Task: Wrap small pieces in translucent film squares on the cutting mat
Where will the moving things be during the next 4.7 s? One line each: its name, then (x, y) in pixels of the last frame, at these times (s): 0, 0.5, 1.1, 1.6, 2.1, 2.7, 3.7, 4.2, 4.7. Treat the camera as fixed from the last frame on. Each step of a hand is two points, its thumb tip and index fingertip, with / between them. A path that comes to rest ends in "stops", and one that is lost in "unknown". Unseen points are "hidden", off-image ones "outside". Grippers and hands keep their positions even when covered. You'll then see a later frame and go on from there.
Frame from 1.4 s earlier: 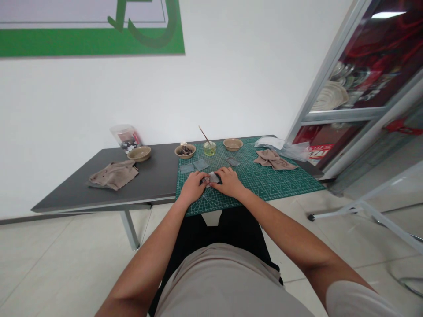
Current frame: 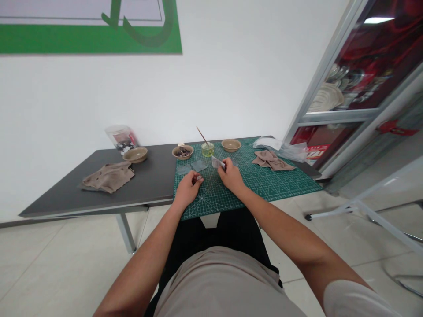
right hand: (219, 167)/(219, 164) (216, 165)/(209, 159) (211, 169)/(215, 163) (205, 169)/(209, 160) (195, 171)/(199, 163) (196, 168)/(201, 169) (206, 167)/(206, 166) stops

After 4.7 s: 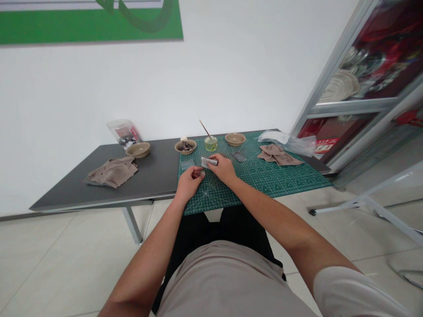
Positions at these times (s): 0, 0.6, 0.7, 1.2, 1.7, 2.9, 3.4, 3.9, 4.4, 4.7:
gray film square: (209, 162) (209, 162) (209, 162) (209, 162) (210, 162) (208, 174) (210, 169) stops
right hand: (209, 163)/(209, 159) (209, 163)/(209, 161) (209, 163)/(209, 162) (208, 163)/(209, 164) (210, 164)/(210, 164) (209, 175)/(204, 172) (210, 171)/(208, 169) stops

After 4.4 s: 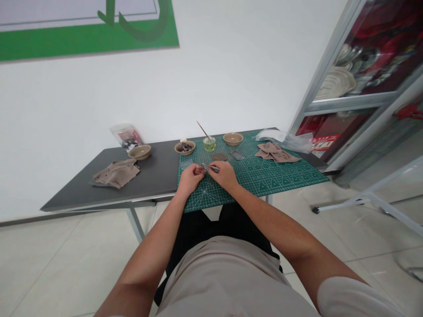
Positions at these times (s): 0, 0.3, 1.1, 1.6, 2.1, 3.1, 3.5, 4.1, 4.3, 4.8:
gray film square: (210, 167) (209, 167) (202, 169) (202, 169) (202, 169) hidden hidden (201, 169) stops
right hand: (208, 169)/(208, 168) (208, 169)/(207, 170) (206, 174)/(199, 167) stops

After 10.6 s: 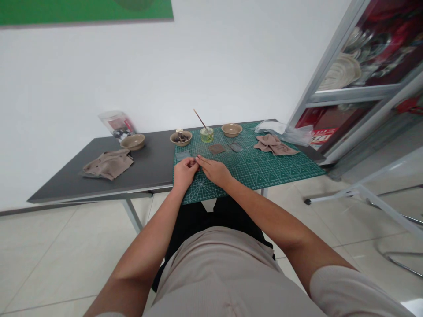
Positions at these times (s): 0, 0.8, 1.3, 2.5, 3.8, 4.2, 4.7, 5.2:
gray film square: hidden (200, 161) (200, 161) (201, 160) (204, 154) stops
left hand: (198, 162)/(199, 164) (200, 162)/(199, 162) (200, 162)/(199, 164) (200, 163)/(200, 164) (204, 158)/(203, 153) (204, 157)/(202, 158) (202, 158)/(200, 159) (202, 156)/(201, 156)
right hand: (203, 167)/(194, 159) (205, 166)/(198, 157) (205, 166)/(197, 157) (204, 166)/(199, 155) (208, 155)/(201, 148) (206, 159)/(199, 151) (204, 161)/(196, 153) (205, 160)/(199, 151)

